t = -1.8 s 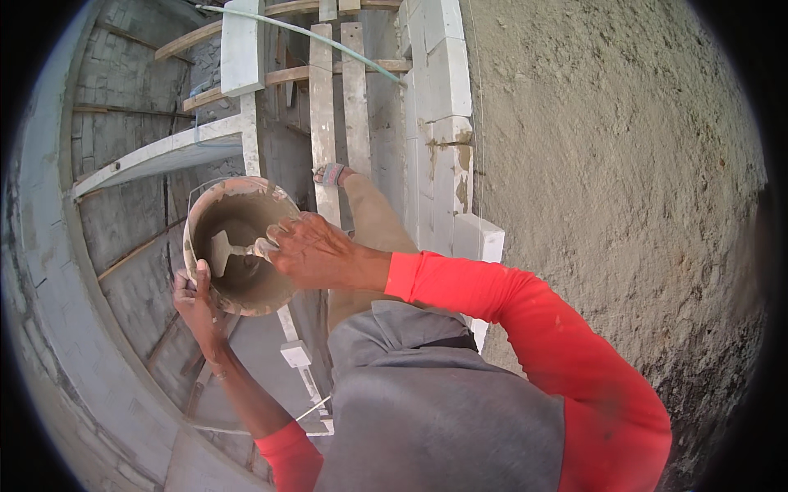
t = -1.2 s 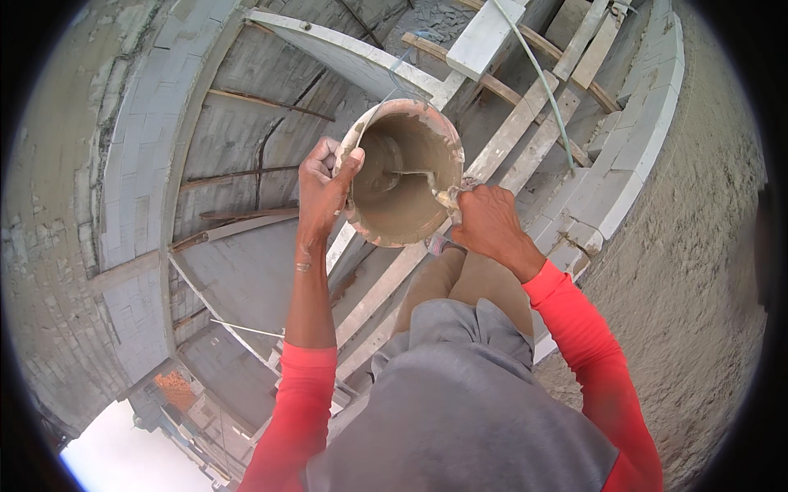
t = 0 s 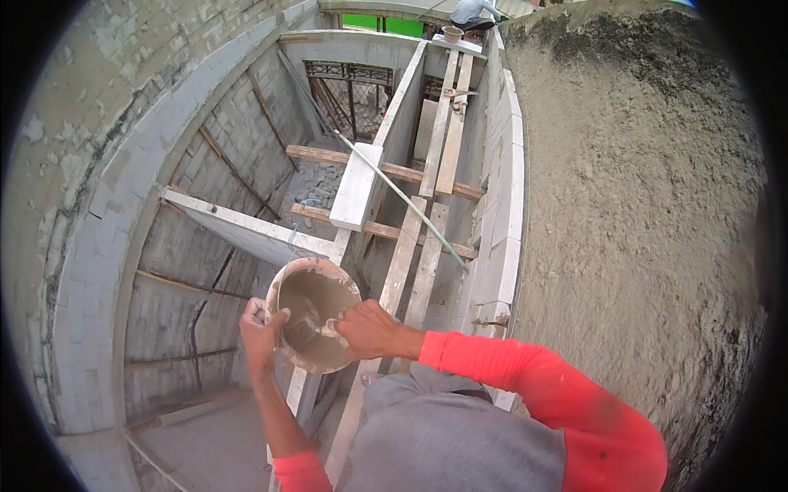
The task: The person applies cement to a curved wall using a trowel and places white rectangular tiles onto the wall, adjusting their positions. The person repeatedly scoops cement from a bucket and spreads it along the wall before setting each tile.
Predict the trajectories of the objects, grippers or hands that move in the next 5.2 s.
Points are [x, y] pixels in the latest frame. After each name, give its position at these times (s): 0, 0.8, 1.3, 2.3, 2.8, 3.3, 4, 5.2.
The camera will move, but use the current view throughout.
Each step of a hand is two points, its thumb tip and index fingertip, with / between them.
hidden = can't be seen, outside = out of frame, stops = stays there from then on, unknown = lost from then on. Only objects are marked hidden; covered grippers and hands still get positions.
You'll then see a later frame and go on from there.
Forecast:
orange plastic cement bucket: [313, 315] [238, 345] [236, 366] [255, 365] [262, 368] [266, 374] [323, 487] outside
pointed cement trowel: [320, 330] [338, 322] [315, 354] [261, 344] [281, 356] [289, 347] [405, 286] [297, 403]
left hand: [285, 312]/[276, 309] [227, 367]/[225, 375] [230, 385]/[229, 395] [238, 384]/[233, 389] [248, 383]/[242, 390] [249, 396]/[244, 404] outside outside
right hand: [353, 344]/[349, 328] [381, 348]/[370, 328] [369, 351]/[352, 338] [307, 351]/[306, 339] [324, 359]/[319, 349] [318, 358]/[328, 344] [417, 291]/[423, 288] [305, 393]/[299, 381]

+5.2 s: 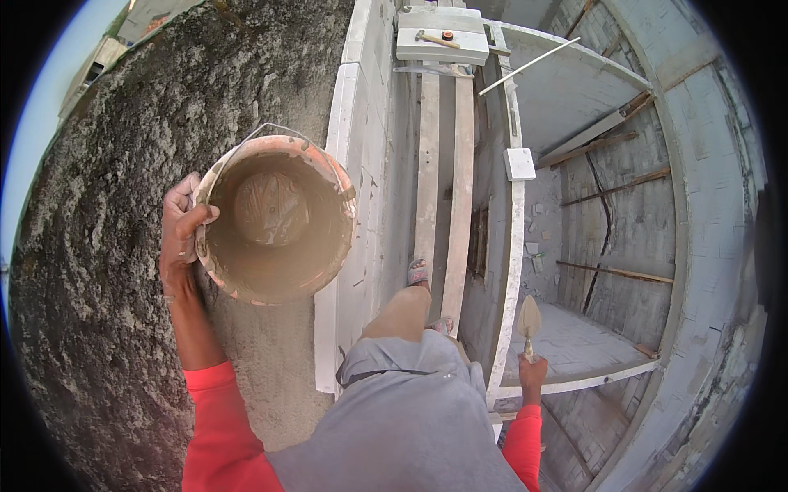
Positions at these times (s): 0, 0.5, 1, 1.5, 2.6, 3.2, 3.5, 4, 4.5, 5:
orange plastic cement bucket: [275, 219] [306, 200] [309, 197] [352, 220] [308, 176] [298, 140] [295, 135] [302, 160] stops
pointed cement trowel: [528, 330] [423, 213] [341, 201] [366, 215] [380, 53] [351, 62] [361, 59] [368, 54] [358, 57] [358, 56]
left hand: [215, 212]/[210, 200] [268, 196]/[256, 197] [288, 192]/[287, 170] [325, 238]/[316, 239] [262, 186]/[251, 182] [253, 147]/[247, 148] [254, 144]/[256, 136] [252, 171]/[251, 163] [256, 176]/[254, 167] [258, 182]/[250, 180]
right hand: [521, 353]/[526, 357] [456, 262]/[462, 251] [373, 215]/[381, 203] [396, 224]/[416, 230] [395, 58]/[415, 67] [354, 65]/[371, 77] [369, 64]/[387, 78] [384, 60]/[400, 64] [384, 66]/[389, 61] [386, 67]/[389, 61]

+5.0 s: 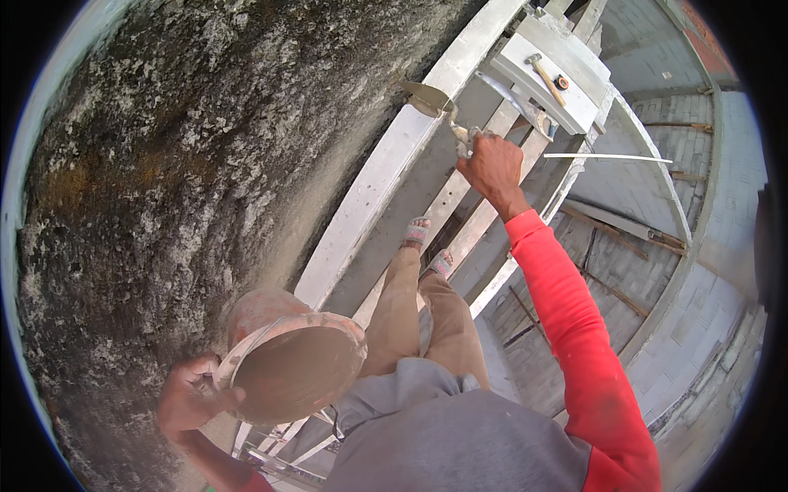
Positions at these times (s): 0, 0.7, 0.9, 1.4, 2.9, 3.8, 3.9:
orange plastic cement bucket: [291, 359] [310, 339] [311, 332] [310, 330] [504, 252] [490, 248] [487, 245]
pointed cement trowel: [443, 107] [445, 118] [475, 122] [437, 139] [559, 240] [513, 269] [515, 269]
left hand: [238, 394]/[228, 382] [269, 370]/[267, 354] [267, 366]/[267, 345] [258, 360]/[259, 329] [469, 228]/[470, 203] [449, 244]/[443, 239] [439, 243]/[436, 235]
right hand: [468, 157]/[477, 148] [466, 162]/[481, 158] [469, 152]/[474, 173] [432, 180]/[445, 193] [574, 313]/[585, 299] [519, 322]/[516, 335] [523, 323]/[518, 334]

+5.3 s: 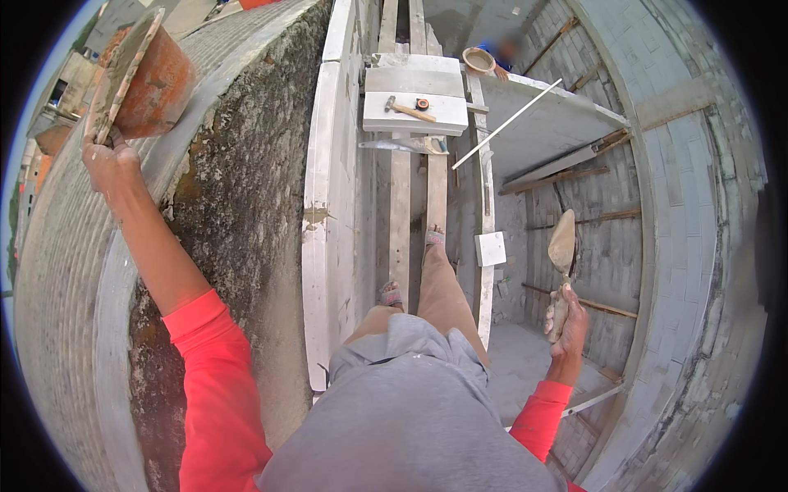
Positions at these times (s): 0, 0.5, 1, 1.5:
orange plastic cement bucket: [142, 80] [127, 124] [109, 163] [101, 202]
pointed cement trowel: [564, 262] [532, 156] [419, 76] [333, 62]
left hand: [89, 133]/[97, 127] [76, 194]/[80, 189] [82, 233]/[83, 221] [79, 262]/[81, 243]
right hand: [570, 284]/[557, 293] [545, 177]/[538, 192] [431, 91]/[439, 105] [345, 65]/[341, 76]

